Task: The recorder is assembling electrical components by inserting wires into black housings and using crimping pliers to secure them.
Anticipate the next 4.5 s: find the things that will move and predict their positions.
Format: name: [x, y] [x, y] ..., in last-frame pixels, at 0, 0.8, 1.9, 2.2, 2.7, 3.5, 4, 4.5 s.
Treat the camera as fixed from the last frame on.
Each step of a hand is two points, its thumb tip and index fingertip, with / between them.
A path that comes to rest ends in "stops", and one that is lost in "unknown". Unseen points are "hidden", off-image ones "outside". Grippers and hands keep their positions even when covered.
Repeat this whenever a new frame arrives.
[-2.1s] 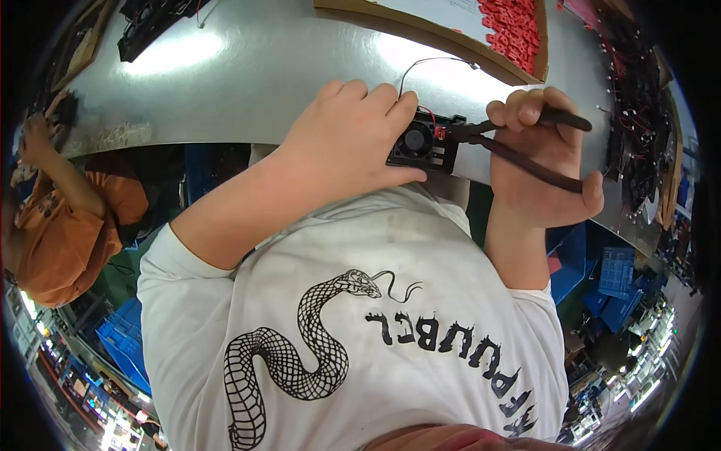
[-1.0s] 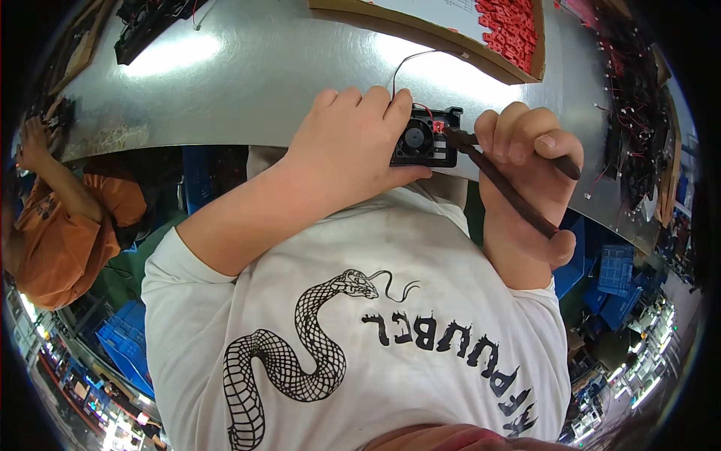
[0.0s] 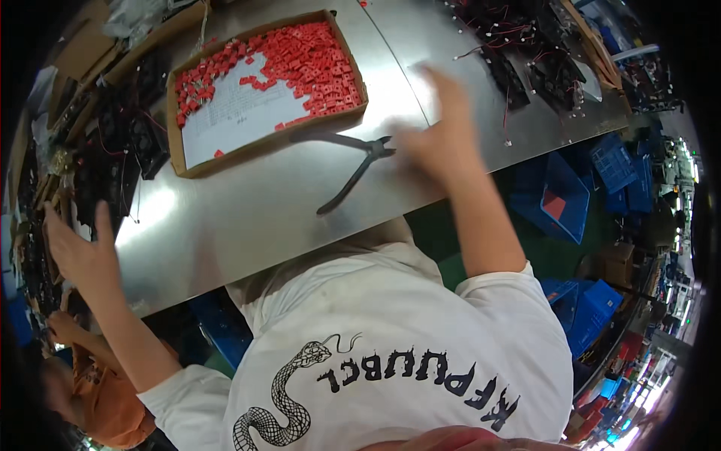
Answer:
black fan housing with wires: [508, 79] [309, 166] [212, 228] [226, 248] [230, 222] [255, 234] [244, 233] [246, 236]
small red connector: hidden hidden hidden [298, 86] [275, 205] [297, 189] [285, 190] hidden
left hand: [98, 202]/[48, 200] [324, 215]/[236, 148] [252, 212]/[217, 196] [246, 235]/[219, 222] [252, 238]/[233, 214] [283, 258]/[251, 204] [275, 255]/[247, 202] [277, 254]/[262, 206]
right hand: [401, 130]/[425, 72] [345, 195]/[352, 108] [279, 43]/[273, 33] [298, 111]/[287, 92] [284, 213]/[274, 199] [312, 192]/[305, 180] [301, 195]/[311, 184] [296, 211]/[283, 196]

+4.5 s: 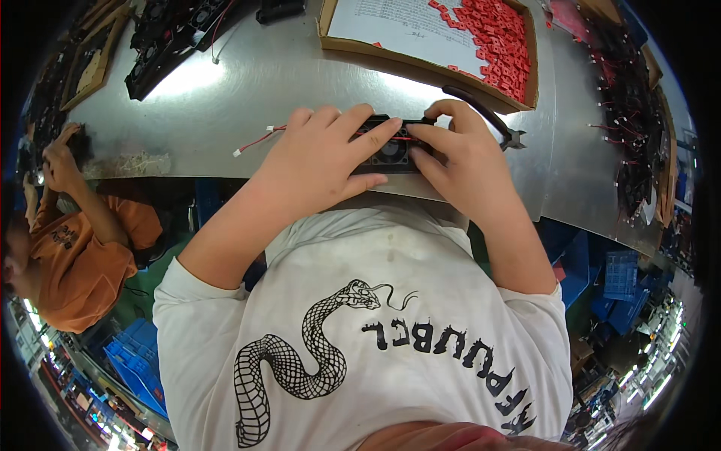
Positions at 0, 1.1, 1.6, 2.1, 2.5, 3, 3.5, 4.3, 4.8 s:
dark-handled crimping pliers: [500, 127] [500, 127] [500, 127] [500, 127] [500, 127] [500, 127] [500, 127] [501, 136] [503, 161]
black fan housing with wires: [385, 147] [381, 151] [385, 152] [388, 149] [389, 150] [386, 147] [385, 151] [383, 154] [403, 164]
small red plastic cap: hidden [425, 126] [410, 135] hidden hidden hidden hidden [410, 142] [432, 155]
left hand: [371, 178]/[393, 125] [377, 179]/[394, 127] [377, 180]/[395, 130] [377, 179]/[396, 128] [381, 180]/[400, 129] [377, 174]/[396, 122] [376, 180]/[394, 128] [369, 182]/[393, 132] [389, 189]/[418, 145]
right hand: [421, 151]/[418, 129] [437, 117]/[431, 102] [421, 144]/[413, 132] [426, 143]/[417, 132] [421, 144]/[416, 132] [418, 139]/[415, 129] [416, 146]/[411, 132] [440, 183]/[470, 113] [601, 182]/[535, 159]

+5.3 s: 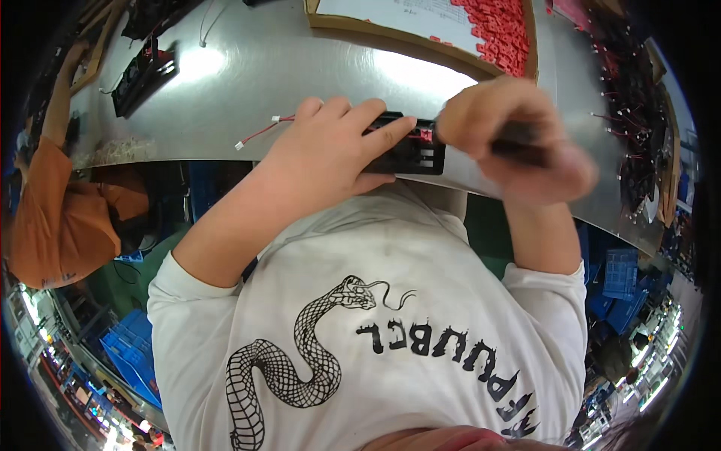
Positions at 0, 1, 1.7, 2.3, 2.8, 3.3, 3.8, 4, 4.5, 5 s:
dark-handled crimping pliers: [507, 141] [481, 141] [484, 134] [468, 144] [485, 142] [475, 131] [479, 160] [471, 159] [542, 153] [508, 120]
black fan housing with wires: [394, 145] [401, 146] [395, 147] [403, 153] [397, 146] [399, 142] [400, 142] [400, 142] [354, 129] [133, 74]
small red plastic cap: [426, 135] [429, 132] [430, 141] [433, 139] [430, 135] [427, 132] [432, 134] [428, 135] [397, 115] hidden
left hand: [380, 174]/[407, 125] [385, 178]/[409, 125] [376, 174]/[414, 132] [390, 183]/[415, 131] [378, 176]/[417, 131] [376, 171]/[408, 123] [386, 171]/[412, 121] [384, 172]/[412, 123] [354, 156]/[380, 96] [201, 49]/[171, 14]
right hand: [602, 179]/[507, 145] [600, 190]/[538, 97] [594, 137]/[449, 102] [591, 202]/[481, 84] [583, 179]/[462, 155] [601, 177]/[542, 74] [560, 279]/[540, 161] [570, 258]/[534, 149] [568, 217]/[556, 134] [612, 115]/[632, 112]

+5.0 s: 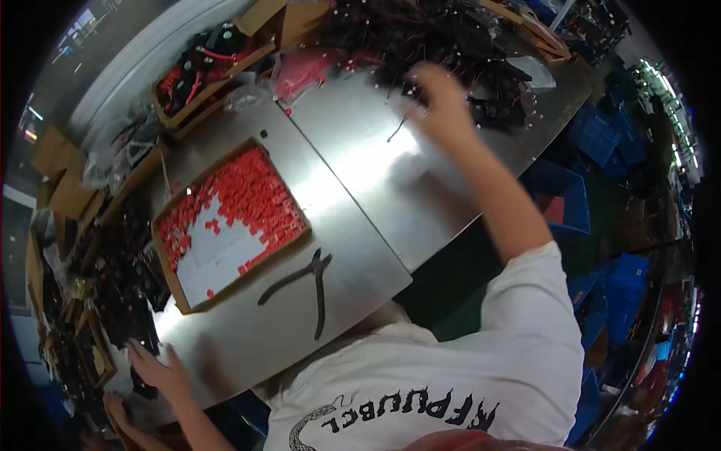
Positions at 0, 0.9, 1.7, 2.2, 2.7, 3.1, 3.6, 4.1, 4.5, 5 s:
black fan housing with wires: hidden [375, 184] [375, 184] [415, 285] [395, 214] [398, 184] [260, 330] [260, 330] [254, 336] [254, 322]
tangled bunch of black fan housings: [411, 34] [387, 55] [350, 134] [341, 127] stops
left hand: [166, 346]/[134, 337] [272, 337]/[252, 313] [296, 357]/[267, 322] [295, 349]/[265, 314] [284, 340]/[248, 313] [292, 342]/[250, 319] [268, 360]/[234, 330] [261, 361]/[231, 328] [250, 370]/[211, 341] [259, 351]/[228, 328]
right hand: [404, 114]/[411, 82] [380, 49]/[398, 33] [360, 96]/[377, 86] [405, 252]/[402, 233] [400, 169]/[412, 178] [411, 144]/[441, 168] [238, 360]/[225, 344] [284, 402]/[279, 393] [234, 367]/[239, 356] [207, 225]/[194, 220]

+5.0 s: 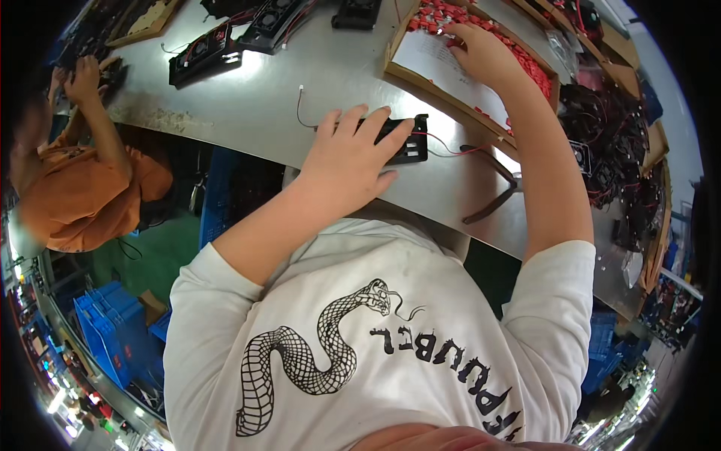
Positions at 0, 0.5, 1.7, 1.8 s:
black fan housing with wires: [389, 141] [412, 181] [416, 189] [416, 187]
small red connector: hidden [477, 189] [445, 172] [445, 171]
left hand: [390, 170]/[408, 124] [414, 221]/[444, 172] [403, 210]/[436, 151] [404, 208]/[438, 149]
right hand: [456, 47]/[447, 29] [481, 196]/[469, 169] [447, 181]/[467, 174] [447, 182]/[468, 175]

